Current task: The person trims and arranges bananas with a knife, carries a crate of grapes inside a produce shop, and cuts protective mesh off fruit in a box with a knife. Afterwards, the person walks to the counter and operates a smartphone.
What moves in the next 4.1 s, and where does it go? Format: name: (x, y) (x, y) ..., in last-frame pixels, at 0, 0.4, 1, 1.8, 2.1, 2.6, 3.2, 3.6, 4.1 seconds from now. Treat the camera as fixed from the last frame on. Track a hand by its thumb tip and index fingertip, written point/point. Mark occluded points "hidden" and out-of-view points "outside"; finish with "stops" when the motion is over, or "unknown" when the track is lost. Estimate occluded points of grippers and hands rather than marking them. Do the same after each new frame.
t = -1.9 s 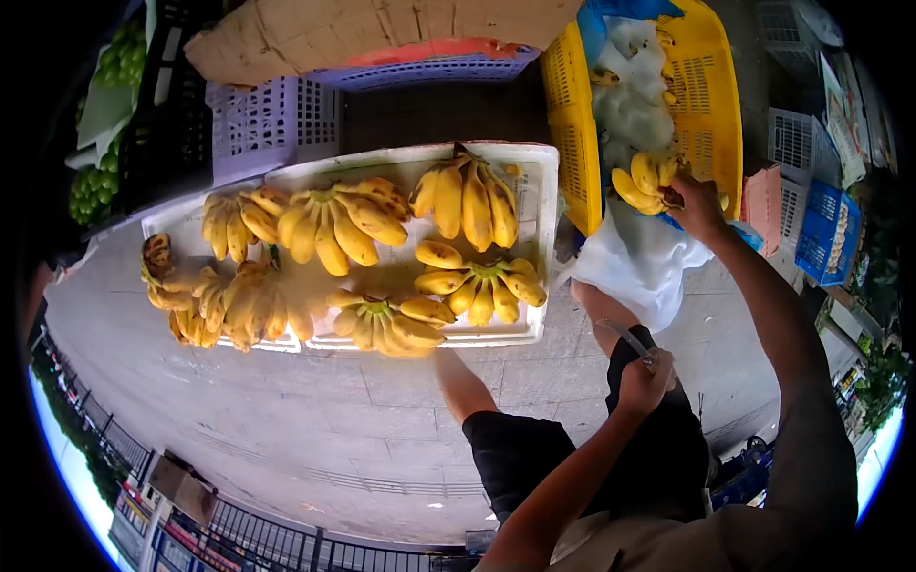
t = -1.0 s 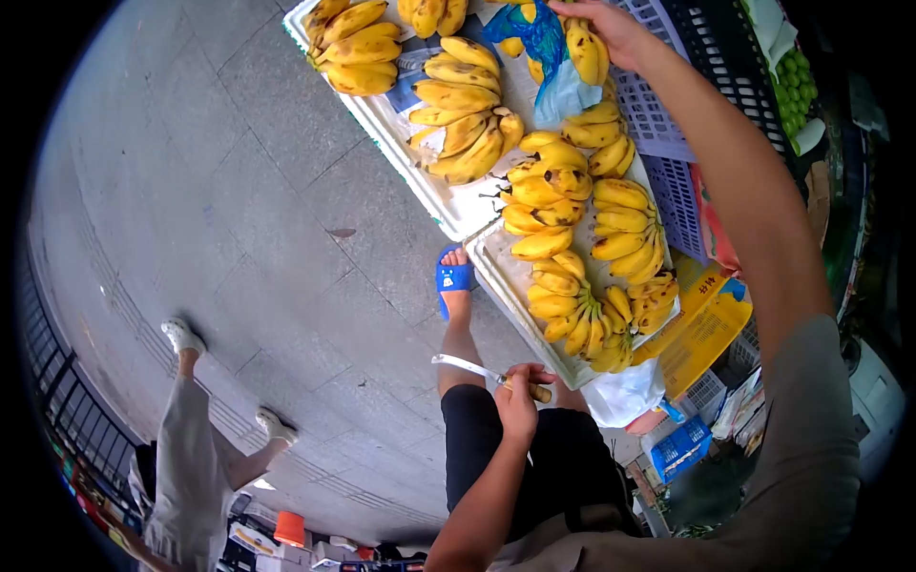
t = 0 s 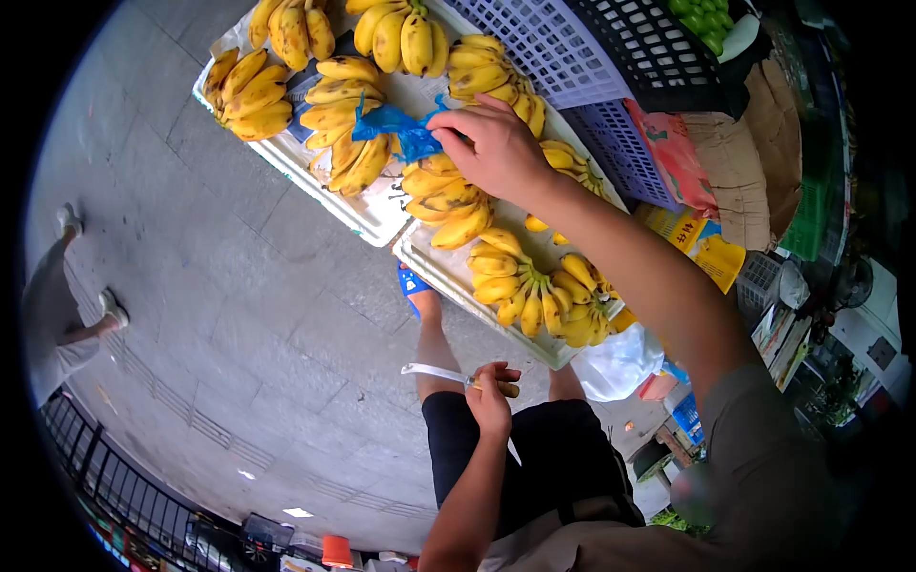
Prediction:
large yellow banana bunch: hidden hidden (676, 325) (636, 306) (649, 313) (676, 325) (579, 256) (590, 257) (594, 263)
blue plastic wrap scrap: (399, 130) (678, 195) (635, 194) (602, 194) (602, 194) (602, 194) (602, 194) (602, 194) hidden
curved knife with wooden handle: (461, 378) (512, 385) (646, 408) (665, 402) (646, 404) (570, 410) (485, 416) (493, 409) (554, 406)
left hand: (488, 366)/(506, 366) (539, 379)/(544, 383) (654, 416)/(647, 423) (676, 407)/(673, 407) (662, 411)/(656, 415) (588, 407)/(588, 413) (510, 407)/(519, 407) (515, 401)/(522, 403) (569, 404)/(562, 409)
right hand: (444, 132)/(441, 124) (689, 217)/(696, 208) (674, 339)/(676, 335) (648, 295)/(637, 307) (660, 302)/(653, 320) (719, 310)/(694, 308) (607, 220)/(599, 249) (637, 277)/(645, 269) (622, 413)/(621, 414)

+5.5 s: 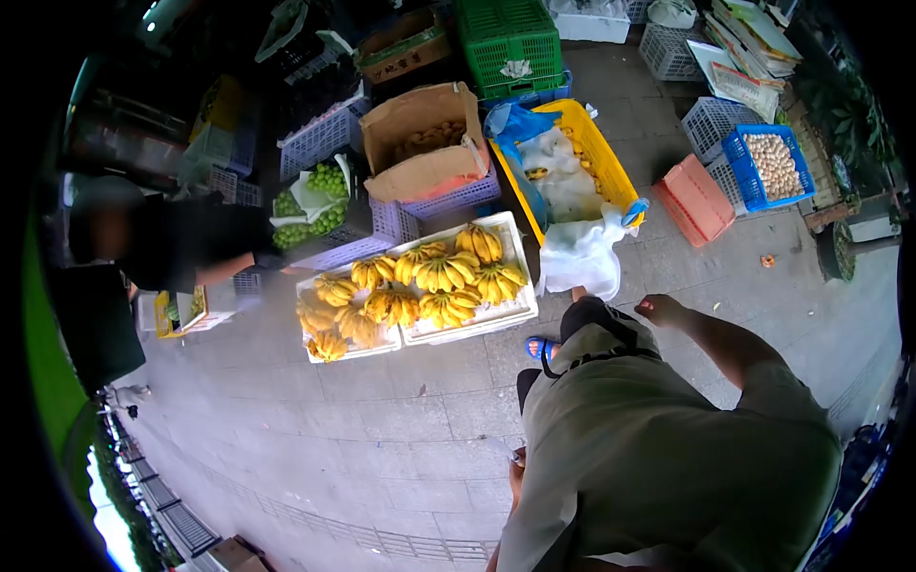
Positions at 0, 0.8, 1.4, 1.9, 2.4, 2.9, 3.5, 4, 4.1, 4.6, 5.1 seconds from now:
curved knife with wooden handle: (515, 458) (507, 456) (501, 455) (540, 480) (521, 508) (434, 562) outside (321, 552) (314, 548) (282, 513) hidden
left hand: (528, 451)/(535, 449) (524, 421)/(529, 421) (524, 423)/(530, 424) (560, 485)/(566, 482) (537, 509)/(548, 510) (444, 563)/(453, 554) outside/(374, 566) (328, 559)/(332, 555) (327, 555)/(332, 551) (299, 535)/(293, 533) unknown
right hand: (635, 310)/(643, 310) (652, 370)/(649, 366) (657, 355)/(654, 358) (661, 334)/(663, 341) (621, 362)/(628, 366) (464, 491)/(465, 484) (371, 528)/(378, 521) (303, 529)/(309, 520) (298, 521)/(307, 513) (282, 540)/(292, 537) (285, 554)/(302, 559)

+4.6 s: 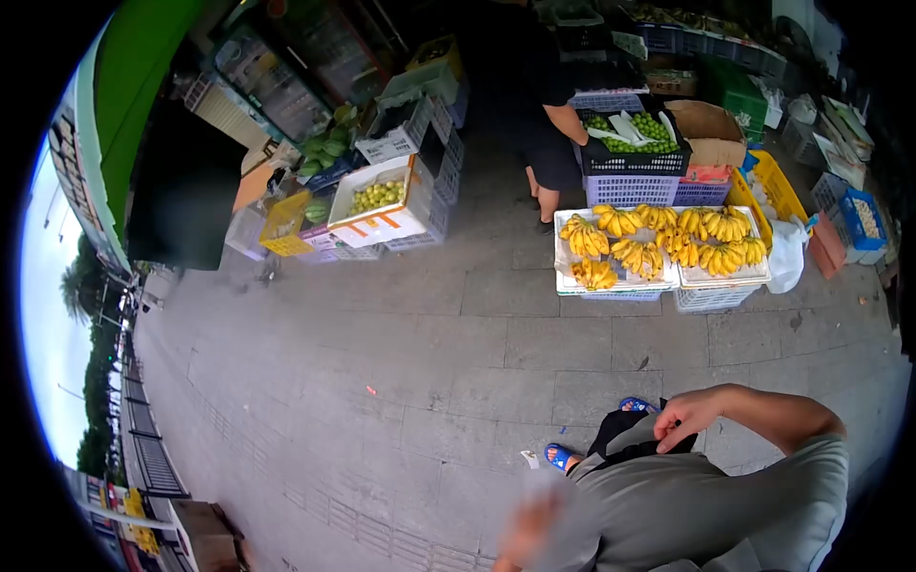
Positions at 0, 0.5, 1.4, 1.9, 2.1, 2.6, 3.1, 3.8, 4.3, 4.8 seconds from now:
curved knife with wooden handle: (531, 462) hidden hidden (396, 204) (392, 178) (405, 144) (403, 109) (422, 81) (400, 85) (383, 99)
right hand: (660, 453)/(667, 450) (630, 504)/(656, 509) (484, 301)/(507, 300) (446, 208)/(455, 213) (420, 179)/(429, 179) (397, 153)/(403, 152) (406, 97)/(406, 92) (388, 19)/(382, 22) (383, 10)/(380, 13) outside

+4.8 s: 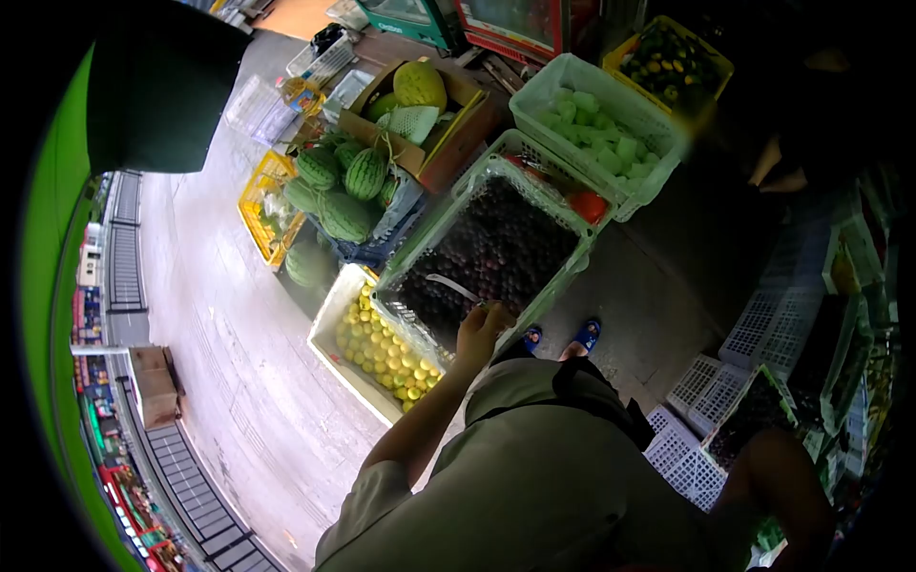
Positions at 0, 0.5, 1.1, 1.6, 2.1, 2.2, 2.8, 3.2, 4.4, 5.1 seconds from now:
curved knife with wooden handle: (467, 295) (412, 365) (397, 347) (394, 343) (375, 332) (373, 321) (593, 208) (752, 172) (802, 68) (775, 15)
plastic-covered crate of dark grapes: (487, 260) (487, 260) (484, 263) (482, 268) (492, 274) (496, 280) (668, 329) (750, 304) (843, 158) (818, 77)
left hand: (497, 308)/(504, 312) (420, 359)/(418, 356) (403, 334)/(414, 332) (403, 330)/(414, 327) (391, 319)/(405, 320) (390, 312)/(403, 313) (607, 214)/(604, 233) (759, 190)/(746, 207) (815, 79)/(805, 85) (784, 22)/(782, 30)

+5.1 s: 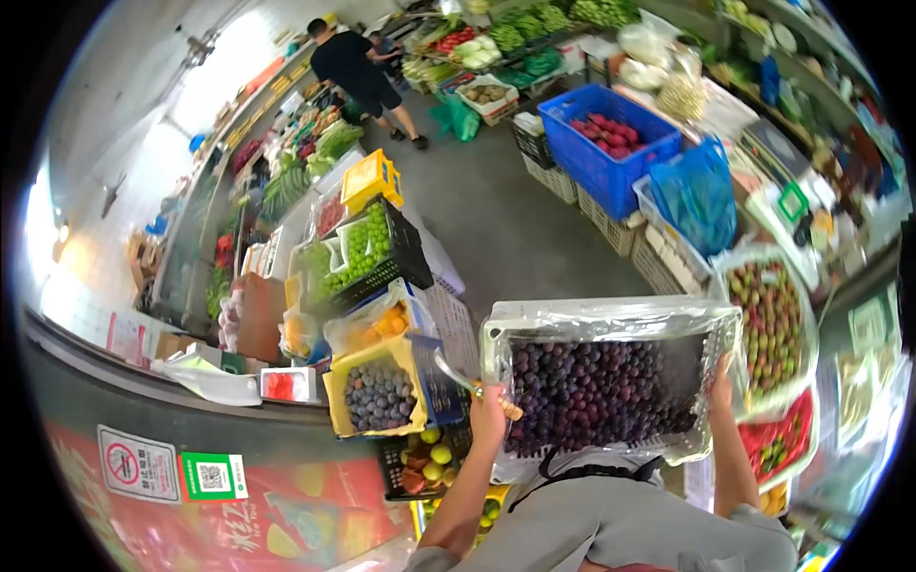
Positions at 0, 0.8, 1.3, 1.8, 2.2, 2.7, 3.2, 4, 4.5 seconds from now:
curved knife with wooden handle: (471, 386) (414, 171) (386, 126) (356, 110) (330, 123) (291, 154) (259, 180) (221, 234) (215, 261)
plastic-covered crate of dark grapes: (607, 386) (502, 157) (444, 107) (393, 90) (363, 103) (313, 131) (275, 161) (230, 215) (215, 249)
left hand: (490, 389)/(501, 393) (423, 165)/(433, 172) (390, 119)/(398, 123) (358, 105)/(365, 108) (330, 118)/(336, 121) (292, 148)/(298, 150) (259, 175)/(264, 177) (220, 229)/(225, 231) (213, 259)/(218, 260)
right hand: (725, 357)/(710, 381) (599, 128)/(601, 147) (507, 72)/(517, 84) (436, 61)/(446, 57) (395, 68)/(406, 74) (328, 101)/(337, 104) (288, 136)/(293, 140) (235, 188)/(242, 192) (210, 233)/(216, 235)

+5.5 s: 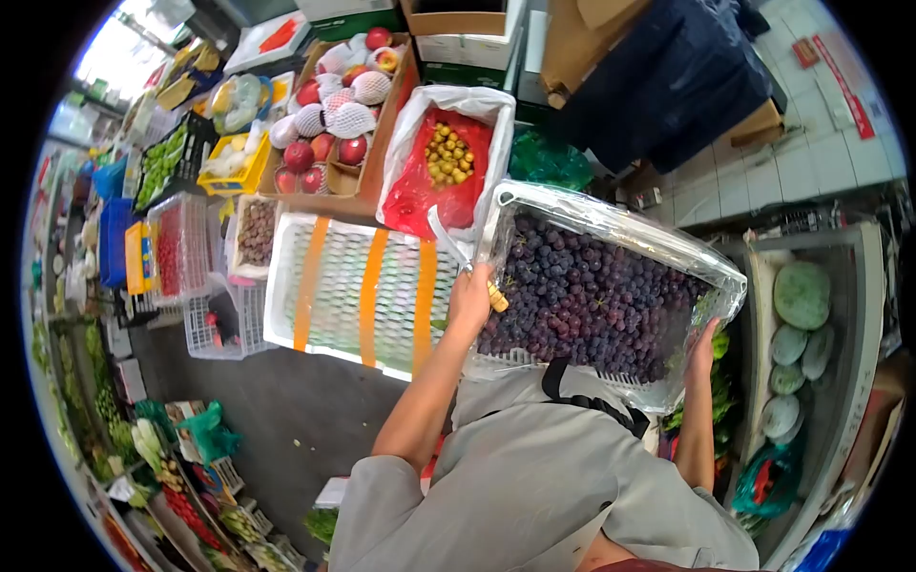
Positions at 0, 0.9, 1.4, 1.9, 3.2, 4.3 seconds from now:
curved knife with wooden handle: (462, 260) (434, 323) (434, 267) (426, 245) (438, 376) (418, 329)
plastic-covered crate of dark grapes: (601, 297) (514, 226) (463, 153) (442, 138) (452, 139) (452, 139)
left hand: (480, 262)/(486, 283) (407, 310)/(419, 301) (416, 259)/(421, 255) (418, 236)/(425, 236) (443, 359)/(447, 349) (370, 401)/(368, 394)
right hand: (716, 318)/(691, 325) (614, 124)/(609, 153) (496, 31)/(518, 58) (455, 34)/(486, 49) (527, 317)/(510, 295) (426, 347)/(435, 339)

